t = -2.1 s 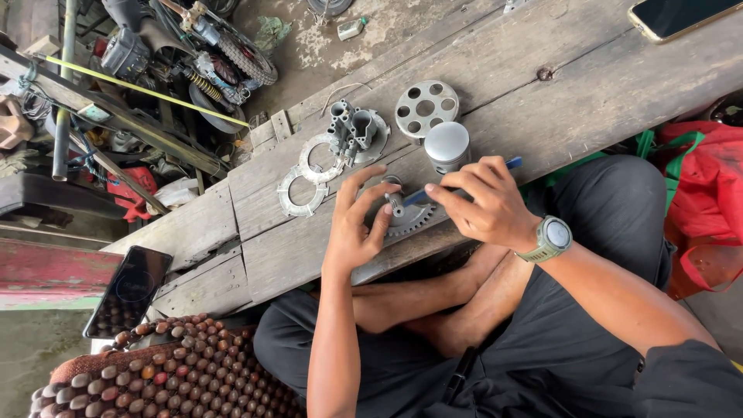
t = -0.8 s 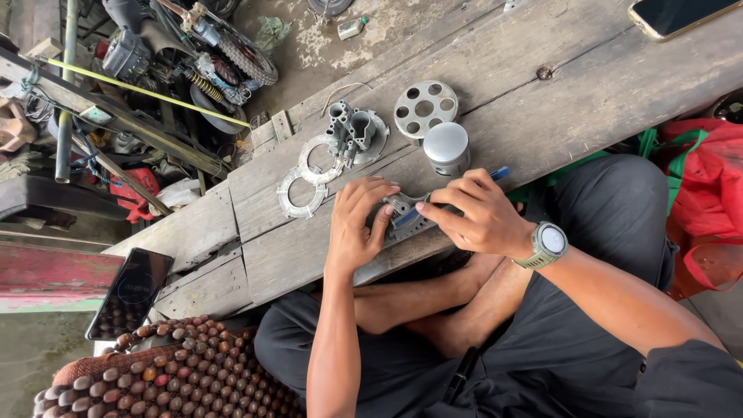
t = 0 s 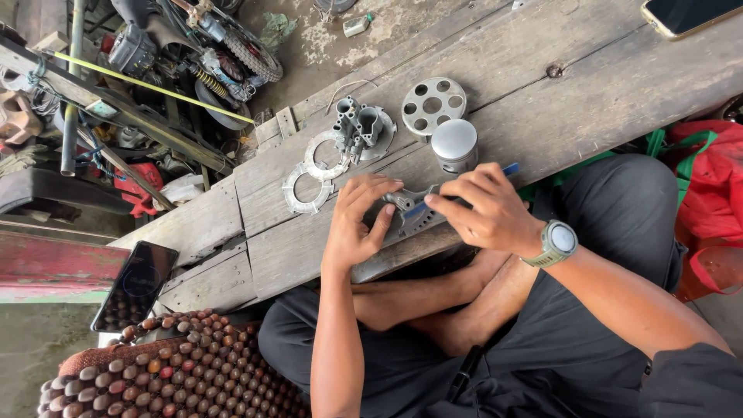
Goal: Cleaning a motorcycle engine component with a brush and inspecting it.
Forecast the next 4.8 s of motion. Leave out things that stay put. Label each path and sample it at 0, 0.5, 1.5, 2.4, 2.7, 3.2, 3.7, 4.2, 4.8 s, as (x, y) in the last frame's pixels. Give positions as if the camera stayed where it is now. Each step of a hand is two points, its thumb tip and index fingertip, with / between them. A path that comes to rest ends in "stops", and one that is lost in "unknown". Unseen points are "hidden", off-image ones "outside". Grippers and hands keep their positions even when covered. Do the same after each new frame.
blue-handled brush: (419, 209) (424, 200) (416, 215) (427, 198) (417, 210) (425, 196) (413, 214) (413, 209) (403, 203)
left hand: (392, 202)/(402, 186) (392, 206)/(403, 187) (395, 209)/(405, 189) (391, 203)/(405, 187) (389, 200)/(403, 185) (390, 199)/(401, 184) (390, 200)/(400, 176) (388, 200)/(398, 177) (382, 192)/(388, 174)
right hand: (447, 195)/(428, 199) (451, 190)/(429, 193) (447, 200)/(420, 203) (455, 189)/(431, 192) (445, 196)/(424, 201) (451, 189)/(429, 191) (441, 198)/(419, 204) (440, 194)/(421, 199) (426, 194)/(410, 197)

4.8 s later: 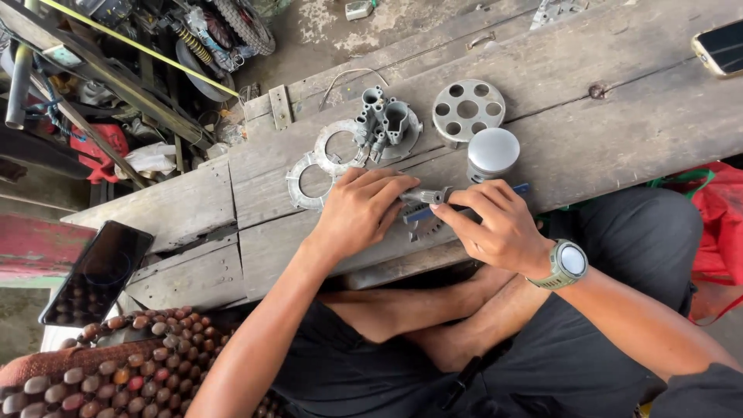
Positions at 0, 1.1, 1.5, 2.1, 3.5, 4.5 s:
blue-handled brush: (424, 214) (492, 141) (529, 107) (402, 54) (434, 172) (418, 196)
splined shaft with sector gear: (425, 201) (406, 191) (403, 192) (405, 191) (405, 185) (404, 183)
silver piston: (492, 156) (480, 151) (503, 107) (401, 73) stops
left hand: (399, 198)/(411, 181) (386, 192)/(398, 167) stops
right hand: (450, 206)/(433, 208) (474, 170)/(485, 125) (494, 127)/(502, 74) (405, 97)/(393, 44) (445, 166)/(431, 163) (439, 177)/(432, 179)

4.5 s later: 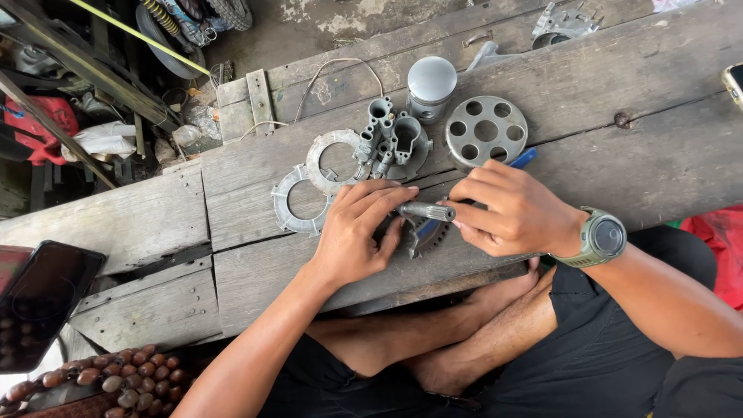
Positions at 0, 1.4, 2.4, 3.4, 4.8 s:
blue-handled brush: (432, 226) (449, 200) (431, 226) (429, 227) (447, 200)
right hand: (458, 208)/(448, 208) (462, 197)/(450, 197) (463, 199)/(448, 199) (460, 202)/(449, 205) (463, 195)/(445, 193)

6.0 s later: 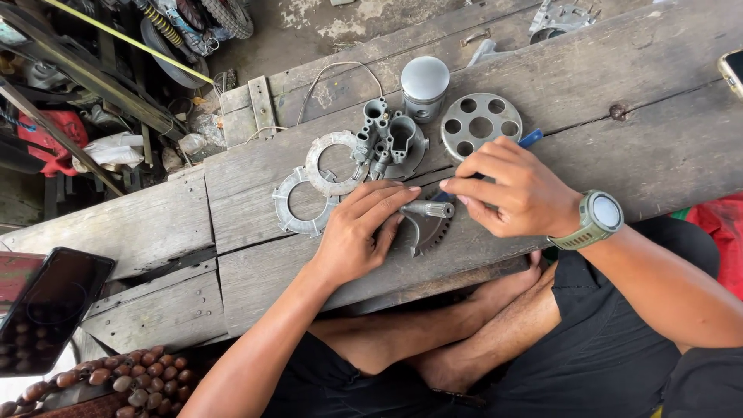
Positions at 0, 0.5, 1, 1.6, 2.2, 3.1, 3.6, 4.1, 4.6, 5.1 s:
blue-handled brush: (445, 196) (436, 226) (442, 225) (441, 222) (440, 215) (442, 193) (444, 192) (453, 181) (447, 188) (444, 195)
left hand: (400, 209)/(416, 191) (401, 209)/(416, 191) (402, 211)/(417, 192) (414, 217)/(416, 196) (412, 216)/(407, 197) (425, 233)/(417, 201) stops
right hand: (461, 191)/(448, 191) (461, 205)/(453, 211) (467, 202)/(456, 208) (467, 202)/(452, 207) (465, 204)/(447, 203) (469, 189)/(451, 181) (472, 189)/(452, 180) (475, 185)/(458, 173) (470, 191)/(459, 184) (467, 191)/(461, 187)

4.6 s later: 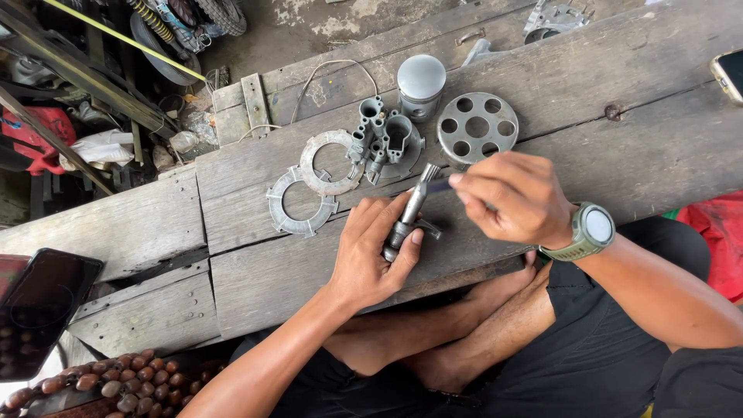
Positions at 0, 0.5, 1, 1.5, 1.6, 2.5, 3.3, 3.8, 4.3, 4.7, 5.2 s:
blue-handled brush: (442, 186) (440, 194) (451, 174) (443, 187) (452, 172) (447, 176) (442, 185) (439, 192) (446, 182) (440, 193) (445, 183)

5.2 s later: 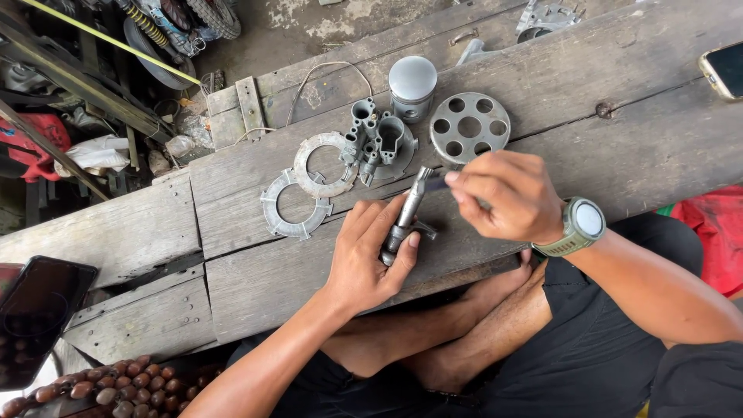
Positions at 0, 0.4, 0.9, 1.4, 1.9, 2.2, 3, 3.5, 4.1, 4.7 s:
blue-handled brush: (439, 183) (433, 193) (442, 181) (444, 183) (446, 178) (448, 178) (439, 184) (449, 178) (450, 174) (450, 170)

